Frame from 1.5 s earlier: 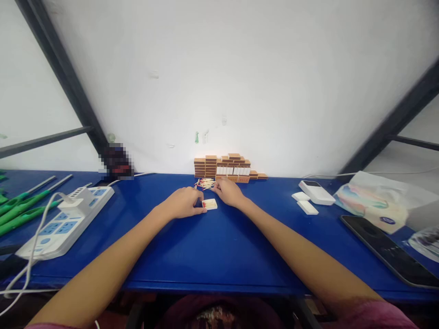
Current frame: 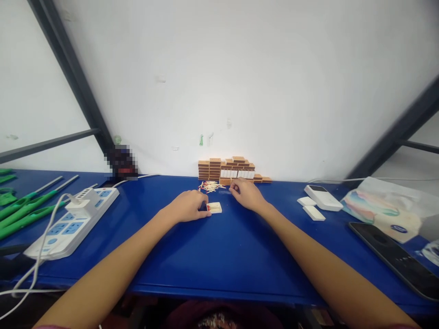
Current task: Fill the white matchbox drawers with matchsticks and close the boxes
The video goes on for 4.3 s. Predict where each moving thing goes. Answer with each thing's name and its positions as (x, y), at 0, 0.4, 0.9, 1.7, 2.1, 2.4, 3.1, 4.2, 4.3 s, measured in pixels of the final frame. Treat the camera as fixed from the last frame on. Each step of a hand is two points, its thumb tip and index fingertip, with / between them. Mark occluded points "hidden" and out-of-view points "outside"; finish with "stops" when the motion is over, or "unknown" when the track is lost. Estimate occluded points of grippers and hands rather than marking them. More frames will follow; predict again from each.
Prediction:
left hand: (210, 214)/(205, 209) (211, 213)/(206, 209) (210, 212)/(206, 208) (211, 214)/(207, 209) (210, 213)/(206, 209) (215, 215)/(211, 210) (217, 218)/(212, 213) stops
right hand: (231, 189)/(232, 191) (226, 187)/(227, 189) (218, 203)/(220, 205) (211, 192)/(212, 190) (219, 190)/(221, 192) (227, 203)/(230, 205) (223, 211)/(225, 213) (227, 209)/(228, 212) (228, 208)/(229, 212)

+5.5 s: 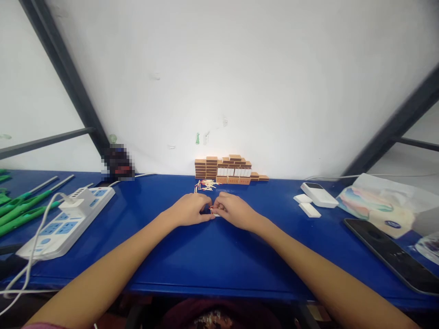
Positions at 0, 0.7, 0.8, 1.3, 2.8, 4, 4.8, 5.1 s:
right hand: (214, 210)/(216, 211) (217, 211)/(218, 210) (219, 207)/(219, 208) (215, 210)/(218, 210) (224, 201)/(228, 204) (211, 188)/(211, 188) (217, 189)/(219, 191) (221, 201)/(224, 202)

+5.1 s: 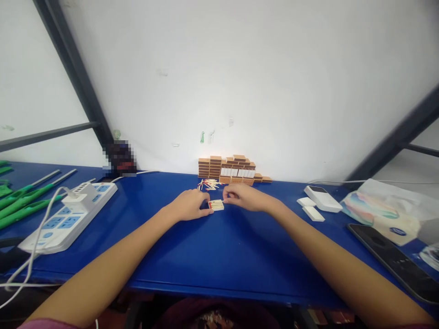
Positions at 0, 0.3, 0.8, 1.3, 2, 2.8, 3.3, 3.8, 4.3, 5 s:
right hand: (226, 201)/(229, 203) (224, 203)/(224, 205) (214, 188)/(211, 187) (212, 189)/(214, 190) (222, 201)/(225, 204) (219, 206)/(221, 211) (222, 209)/(223, 212) (220, 209)/(221, 211) (214, 189)/(214, 190) (219, 205)/(220, 208)

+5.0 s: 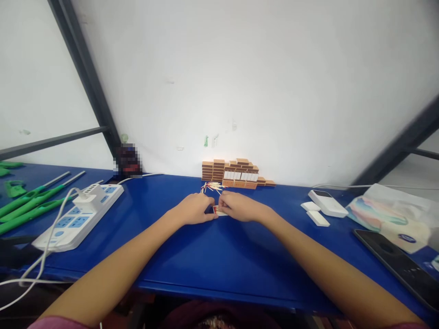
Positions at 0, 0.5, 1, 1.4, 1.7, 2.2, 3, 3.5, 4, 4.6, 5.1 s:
white matchbox drawer: (220, 211) (223, 210) (228, 213) (229, 212) (229, 212) (229, 212) (232, 205) (233, 197) (233, 193) stops
orange matchbox sleeve: (270, 182) (270, 181) (270, 181) (276, 174) (231, 192) (224, 196) (219, 202) (219, 195) (219, 191) (220, 190) (224, 191)
left hand: (216, 216)/(211, 210) (220, 216)/(215, 210) (225, 219)/(221, 212) (224, 207)/(222, 199) (225, 208)/(221, 190) (221, 205)/(218, 196) (215, 209)/(216, 198) (217, 199)/(215, 192) (217, 195)/(213, 189) (218, 196)/(212, 188) (221, 196)/(214, 189)
right hand: (222, 208)/(223, 211) (252, 192)/(253, 195) (261, 179)/(266, 185) (277, 176)/(279, 180) (235, 194)/(238, 199) (230, 196)/(234, 202) (235, 212)/(233, 203) (233, 203)/(232, 195) (234, 198)/(234, 190) (232, 198)/(233, 188) (229, 198)/(227, 187)

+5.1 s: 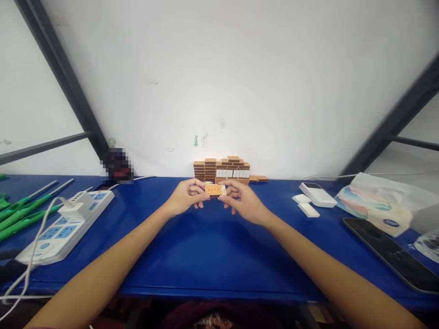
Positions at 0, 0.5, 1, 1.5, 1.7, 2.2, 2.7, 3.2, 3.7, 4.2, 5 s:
orange matchbox sleeve: (213, 190) (213, 185) (212, 184) (198, 160) stops
white matchbox drawer: (300, 198) (300, 198) (300, 198) (300, 198) (300, 198) (300, 198) (301, 199) (230, 202) (216, 215) (214, 216) (209, 211)
left hand: (211, 196)/(205, 189) (213, 192)/(205, 187) (212, 193)/(206, 187) (196, 165)/(193, 162) (198, 163)/(195, 161) (192, 162)/(189, 165) (191, 190)/(188, 192) (207, 212)/(203, 204) (221, 227)/(211, 212) (213, 225)/(208, 215) (208, 219)/(205, 213)
right hand: (219, 197)/(218, 186) (210, 199)/(218, 176) (209, 207)/(219, 176) (227, 195)/(224, 194) (229, 193)/(226, 195) (242, 187)/(242, 191) (293, 199)/(302, 198) (229, 198)/(234, 204) (220, 195)/(222, 198) (220, 196)/(222, 200) (203, 195)/(208, 194)

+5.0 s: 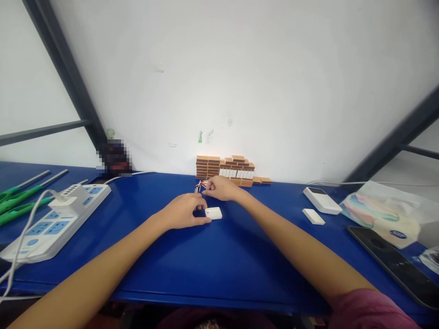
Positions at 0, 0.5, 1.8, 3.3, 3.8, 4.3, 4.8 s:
white matchbox drawer: (213, 213) (213, 204) (209, 205) (220, 216) (218, 216) (221, 221) (220, 221)
red-tipped matchsticks: hidden hidden (209, 187) (220, 217) (217, 220) hidden hidden
left hand: (211, 220)/(207, 213) (207, 211)/(207, 203) (206, 212)/(202, 206) (216, 224)/(211, 217) (214, 224)/(211, 218) (216, 227)/(213, 220) (216, 228)/(212, 220)
right hand: (206, 194)/(210, 194) (208, 183)/(212, 186) (212, 187)/(213, 189) (224, 215)/(224, 216) (224, 217)/(226, 220) (210, 188)/(214, 192) (200, 189)/(203, 189)

